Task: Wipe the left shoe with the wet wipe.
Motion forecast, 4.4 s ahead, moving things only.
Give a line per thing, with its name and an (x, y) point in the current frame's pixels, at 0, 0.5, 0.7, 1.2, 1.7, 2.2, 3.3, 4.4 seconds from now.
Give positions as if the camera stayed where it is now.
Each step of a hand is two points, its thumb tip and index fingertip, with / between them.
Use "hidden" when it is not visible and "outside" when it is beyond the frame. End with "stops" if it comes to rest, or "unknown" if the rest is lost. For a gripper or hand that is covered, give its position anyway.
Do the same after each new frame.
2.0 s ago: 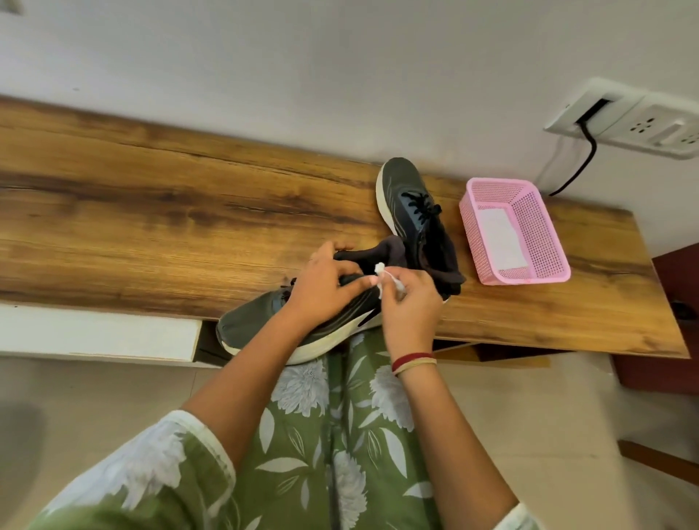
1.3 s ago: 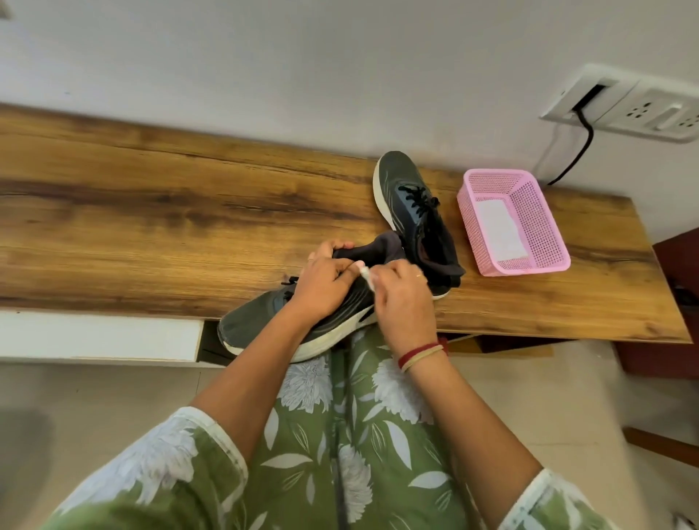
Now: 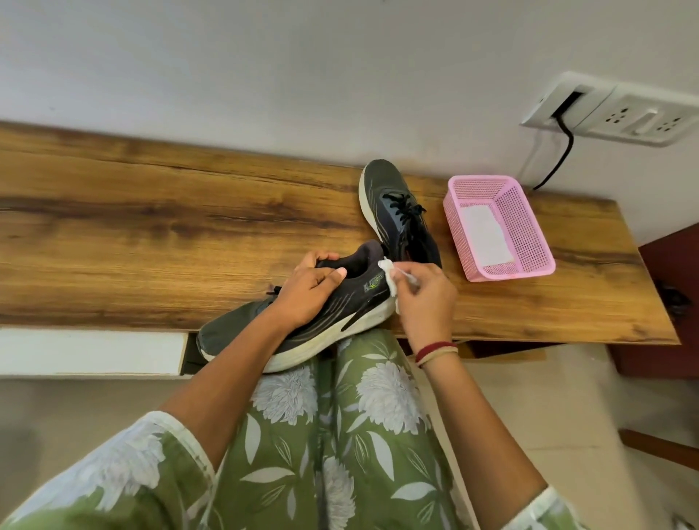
white wet wipe: (391, 274) (359, 279) (384, 270) (396, 303) (369, 293) (391, 284) (385, 280) (362, 297)
left hand: (346, 273)/(348, 286) (356, 279)/(340, 301) (354, 277)/(350, 291) (351, 277)/(349, 294) stops
right hand: (397, 269)/(394, 262) (366, 280)/(357, 276) (400, 273)/(389, 270) (411, 305)/(397, 298) (370, 296)/(368, 287) (403, 289)/(392, 276) (400, 288)/(386, 280) (379, 310)/(358, 298)

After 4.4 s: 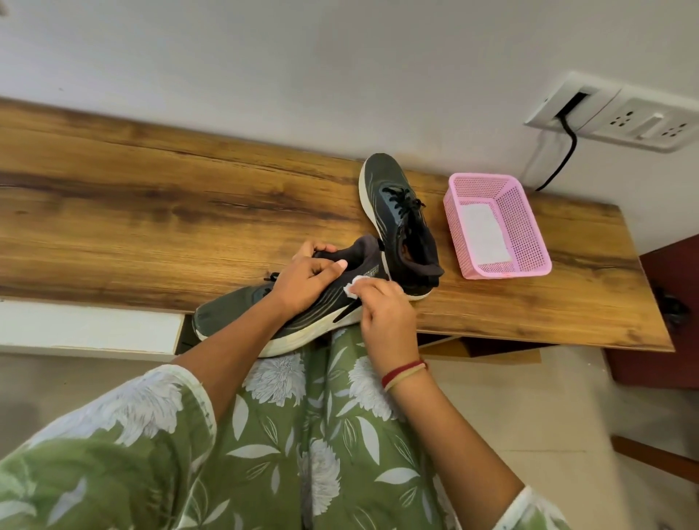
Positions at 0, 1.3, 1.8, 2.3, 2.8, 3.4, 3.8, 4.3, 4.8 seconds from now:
white wet wipe: (355, 286) (354, 300) (337, 304) (372, 292) (376, 284) (332, 307) (349, 296) (307, 307) (324, 306)
left hand: (344, 263)/(341, 286) (345, 264)/(342, 283) (341, 284)/(321, 276) (339, 282)/(320, 277) (340, 282)/(321, 276) (339, 280)/(322, 276) (332, 269)/(337, 265) (332, 274)/(338, 256) (330, 272)/(338, 257)
right hand: (371, 300)/(352, 288) (372, 307)/(356, 291) (334, 326)/(331, 309) (357, 310)/(354, 296) (383, 292)/(379, 280) (347, 318)/(335, 302) (352, 315)/(339, 301) (328, 318)/(311, 307) (324, 324)/(304, 318)

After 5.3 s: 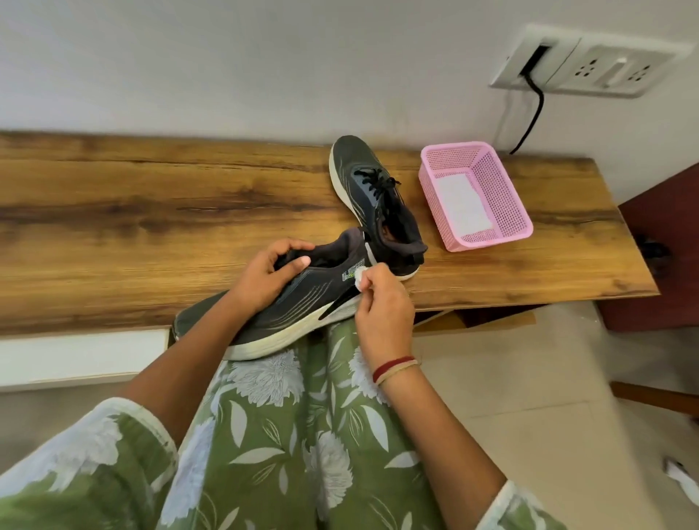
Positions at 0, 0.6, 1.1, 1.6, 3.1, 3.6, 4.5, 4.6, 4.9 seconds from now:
dark grey sneaker with white sole: (286, 303) (283, 293) (312, 293) (300, 315) (295, 310) stops
white wet wipe: (360, 276) (421, 293) (359, 265) (403, 301) (384, 330) (397, 300) (374, 332) (380, 300) (379, 330)
left hand: (306, 261)/(315, 249) (373, 247)/(358, 268) (322, 250)/(343, 249) (348, 298)/(370, 294) (346, 288)/(347, 256) (349, 289)/(351, 256) (343, 286)/(352, 257) stops
right hand: (371, 292)/(362, 288) (423, 293)/(435, 273) (365, 263)/(353, 252) (409, 298)/(406, 278) (395, 332)/(392, 314) (397, 300)/(392, 282) (388, 358)/(371, 338) (388, 328)/(372, 308) (387, 366)/(376, 337)

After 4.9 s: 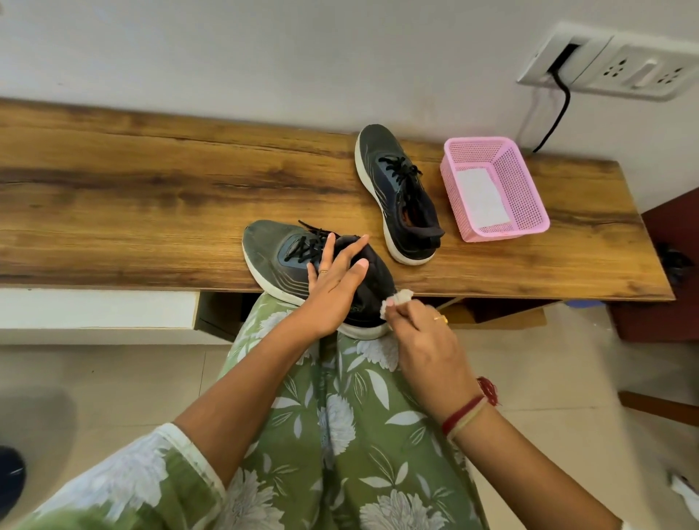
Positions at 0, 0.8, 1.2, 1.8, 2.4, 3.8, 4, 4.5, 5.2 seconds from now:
dark grey sneaker with white sole: (318, 274) (318, 276) (318, 276) (322, 275) (327, 276) (332, 277) (327, 272) (325, 274) (320, 279)
white wet wipe: (395, 302) (388, 291) (387, 281) (420, 306) (410, 282) (396, 283) (358, 306) (351, 306) (411, 295)
left hand: (363, 258)/(373, 233) (365, 261)/(375, 235) (364, 264)/(374, 238) (365, 264)/(374, 236) (367, 265)/(377, 237) (397, 267)/(381, 274) (397, 264)/(363, 282) (399, 261)/(367, 283) (400, 281)/(381, 305)
right hand: (400, 335)/(392, 307) (391, 323)/(383, 297) (392, 308)/(382, 287) (431, 319)/(415, 304) (424, 292)/(409, 276) (396, 292)/(414, 278) (366, 321)/(365, 319) (356, 314)/(355, 317) (411, 299)/(419, 291)

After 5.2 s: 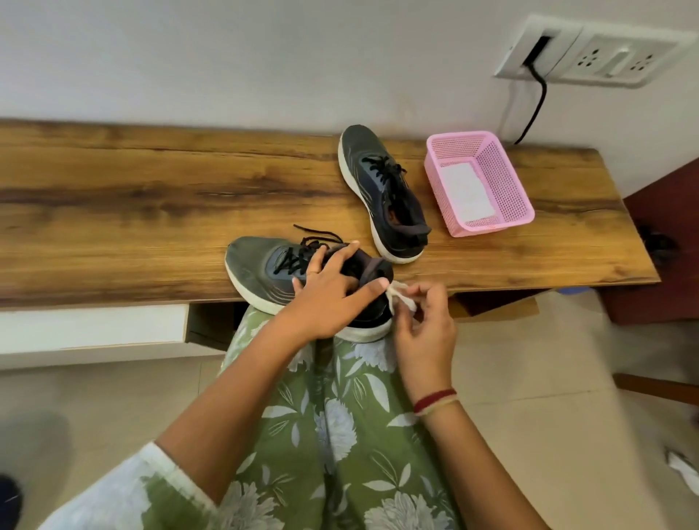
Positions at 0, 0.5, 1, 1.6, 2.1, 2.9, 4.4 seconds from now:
dark grey sneaker with white sole: (308, 284) (306, 287) (310, 287) (336, 330) (322, 331) (302, 322) (311, 320)
white wet wipe: (400, 295) (396, 311) (412, 314) (431, 304) (369, 315) (327, 327) (357, 216)
left hand: (387, 281)/(371, 306) (375, 285)/(369, 301) (404, 288)/(387, 283) (341, 399)/(353, 356) (262, 396)/(294, 398) (303, 320)/(264, 300) (315, 317)/(260, 285)
right hand: (400, 298)/(407, 290) (401, 303)/(415, 303) (413, 310)/(423, 302) (446, 299)/(454, 283) (363, 318)/(368, 300) (326, 332)/(318, 320) (357, 213)/(353, 195)

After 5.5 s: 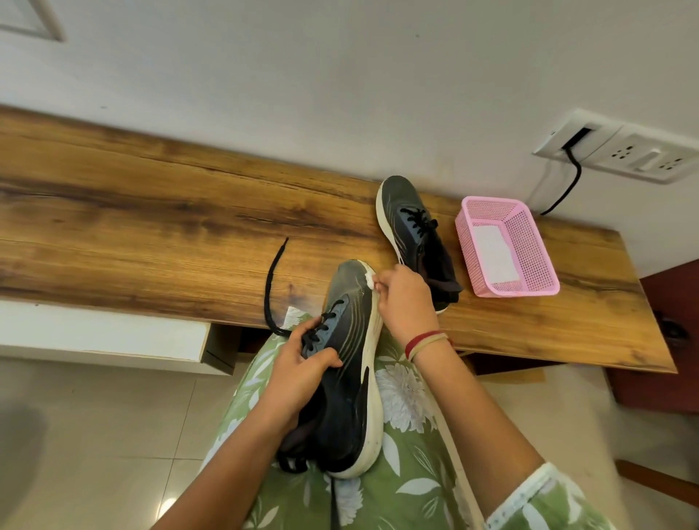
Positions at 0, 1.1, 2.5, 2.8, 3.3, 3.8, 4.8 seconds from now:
white wet wipe: (371, 280) (370, 275) (364, 332) (395, 310) (363, 360) (364, 310) (364, 361)
right hand: (383, 279)/(374, 279) (380, 294)/(366, 278) (378, 359)/(359, 338) (407, 318)/(394, 300) (377, 375)/(359, 363) (376, 326)/(359, 308) (382, 371)/(360, 358)

